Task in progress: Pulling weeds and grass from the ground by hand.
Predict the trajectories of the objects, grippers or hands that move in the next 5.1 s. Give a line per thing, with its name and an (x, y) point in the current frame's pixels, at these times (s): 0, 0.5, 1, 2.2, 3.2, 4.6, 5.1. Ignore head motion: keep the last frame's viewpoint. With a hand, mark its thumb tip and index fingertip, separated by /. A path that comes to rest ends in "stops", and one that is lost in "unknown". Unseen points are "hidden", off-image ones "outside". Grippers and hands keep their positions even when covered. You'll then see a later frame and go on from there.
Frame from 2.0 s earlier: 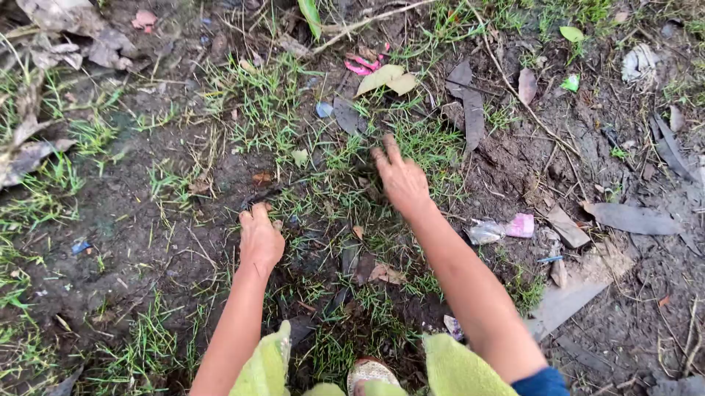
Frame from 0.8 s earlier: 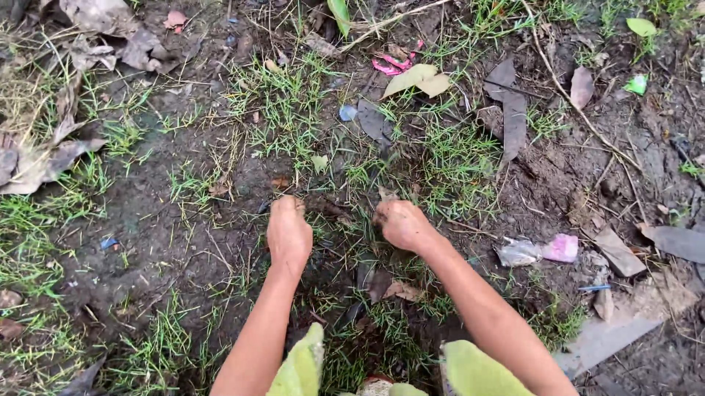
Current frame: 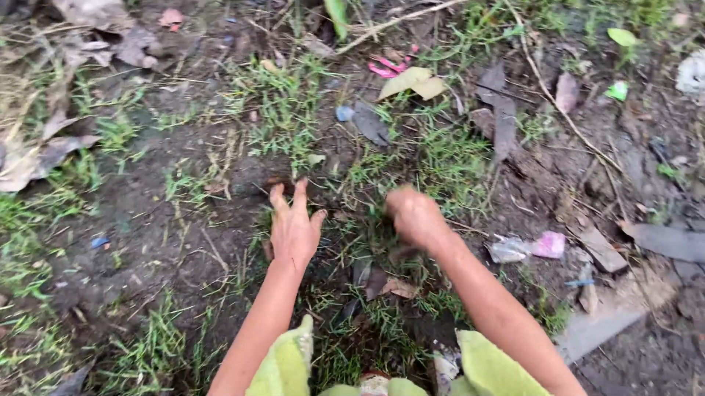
muddy clump of green grass: hidden hidden (446, 184) (450, 175) (420, 193) (407, 181) hidden
left hand: (322, 214)/(307, 184) (309, 215)/(314, 213) (251, 227)/(226, 198) (322, 234)/(326, 229) (332, 248)/(336, 247) (286, 241)/(291, 236) (315, 224)/(308, 193)
right hand: (402, 208)/(394, 205) (427, 219)/(419, 214) (447, 212)/(446, 206) (445, 194)/(447, 190) (447, 186)/(438, 174) (425, 200)/(423, 190) (376, 176)/(356, 153)

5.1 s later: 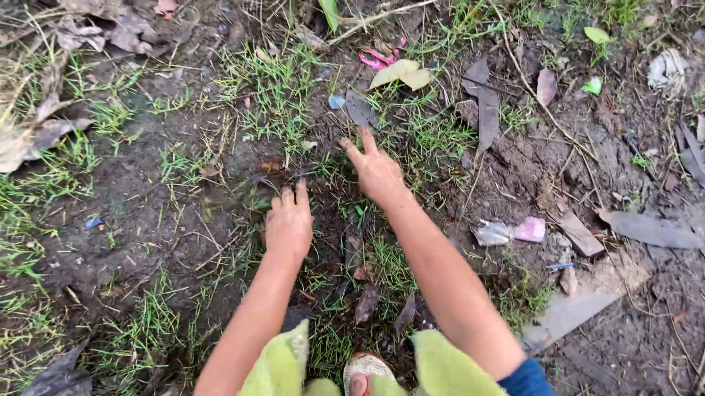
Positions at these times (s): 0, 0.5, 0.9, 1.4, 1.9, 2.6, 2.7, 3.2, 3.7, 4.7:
tuft of green grass: hidden hidden hidden hidden hidden (243, 243) (241, 248) (241, 309) hidden hidden
left hand: (308, 215)/(301, 183) (305, 229)/(284, 213) (301, 237)/(299, 232) (308, 301)/(314, 299) (288, 258)/(267, 228) (267, 263)/(261, 250) (266, 262)/(260, 253) (201, 279)/(212, 252) (282, 291)/(248, 293) (285, 276)/(284, 247)
right hand: (369, 167)/(350, 143) (364, 184)/(354, 172) (374, 194)/(371, 186) (389, 177)/(369, 165) (398, 208)/(392, 203) (365, 200)/(370, 198) (337, 201)/(342, 184) (363, 216)/(354, 210) (303, 220)/(299, 219) (320, 290)/(343, 268)

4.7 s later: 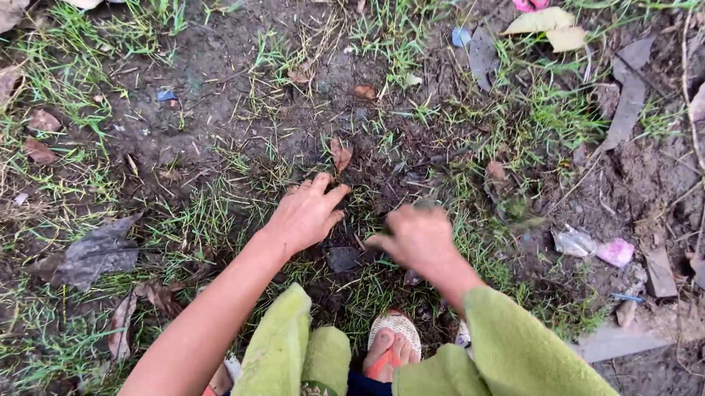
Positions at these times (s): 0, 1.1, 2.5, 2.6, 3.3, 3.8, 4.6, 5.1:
left hand: (340, 216)/(346, 187) (360, 241)/(362, 211) (321, 135)/(323, 135) (350, 167)/(349, 148) (399, 248)/(410, 228) (340, 166)/(327, 172) (329, 177)/(308, 154) (316, 194)/(324, 190)
right hand: (370, 242)/(399, 228) (504, 215)/(506, 214) (432, 252)/(422, 249) (468, 212)/(455, 212) (468, 229)/(471, 238) (494, 246)/(496, 257) (382, 119)/(376, 124) (382, 127)/(397, 119)

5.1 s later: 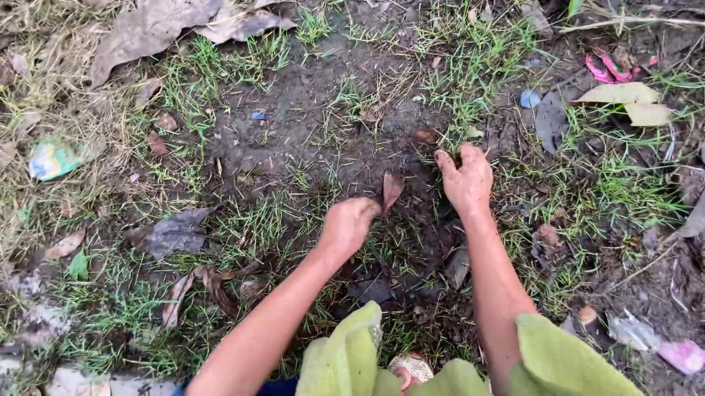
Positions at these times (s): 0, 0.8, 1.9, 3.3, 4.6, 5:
tuft of thin grass: hidden hidden hidden (273, 165) (339, 151) hidden
left hand: (364, 204)/(372, 202) (222, 188)/(218, 171) (327, 195)/(326, 195) (291, 188)/(292, 181) (310, 141)/(304, 142) (261, 203)/(268, 146)
right hand: (439, 154)/(456, 149) (383, 212)/(373, 210) (351, 224)/(348, 207) (382, 199)/(380, 200) (452, 173)/(460, 168) (462, 186)/(459, 175)

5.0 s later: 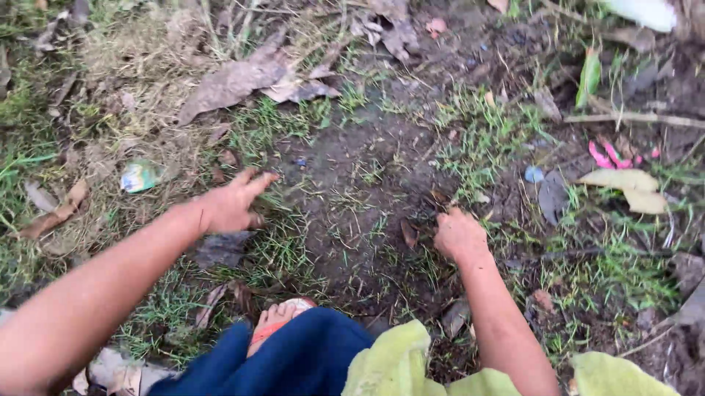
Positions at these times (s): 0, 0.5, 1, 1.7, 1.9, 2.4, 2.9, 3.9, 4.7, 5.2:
left hand: (262, 222)/(277, 173) (203, 218)/(205, 215) (227, 144)/(236, 144) (235, 95)/(230, 97) (224, 98)/(225, 103) (240, 92)/(237, 61) (231, 73)/(236, 76) (272, 75)/(276, 81) (233, 81)/(236, 89) (202, 85)/(204, 80)
right hand: (444, 231)/(443, 221) (448, 236)/(449, 229) (432, 242)/(436, 241) (299, 100)/(321, 94) (271, 72)/(286, 56) (288, 141)/(296, 139) (290, 96)/(288, 81) (332, 110)/(333, 107) (250, 87)/(240, 67) (279, 130)/(279, 124)

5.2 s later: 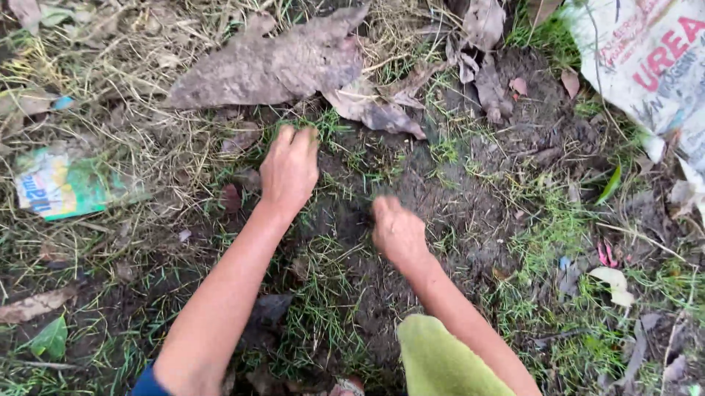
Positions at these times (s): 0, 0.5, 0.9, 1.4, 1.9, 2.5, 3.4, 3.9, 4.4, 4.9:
bunch of dry and green grass: hidden hidden hidden (246, 126) (307, 256) (226, 248) hidden hidden hidden hidden
left hand: (315, 142)/(310, 131) (333, 170)/(323, 174) (334, 131)/(322, 118) (281, 151)/(289, 130) (309, 269)/(304, 276) (237, 281)/(231, 276) (294, 177)/(297, 174) (350, 158)/(346, 158) (306, 171)/(327, 152) (314, 178)/(320, 181)
right hand: (390, 214)/(385, 203) (383, 233)/(386, 233) (365, 182)/(366, 158) (379, 234)/(384, 234) (378, 229)/(386, 229) (327, 220)/(310, 189) (340, 190)/(331, 160) (391, 232)/(380, 219) (376, 181)/(376, 169) (394, 219)/(392, 201)

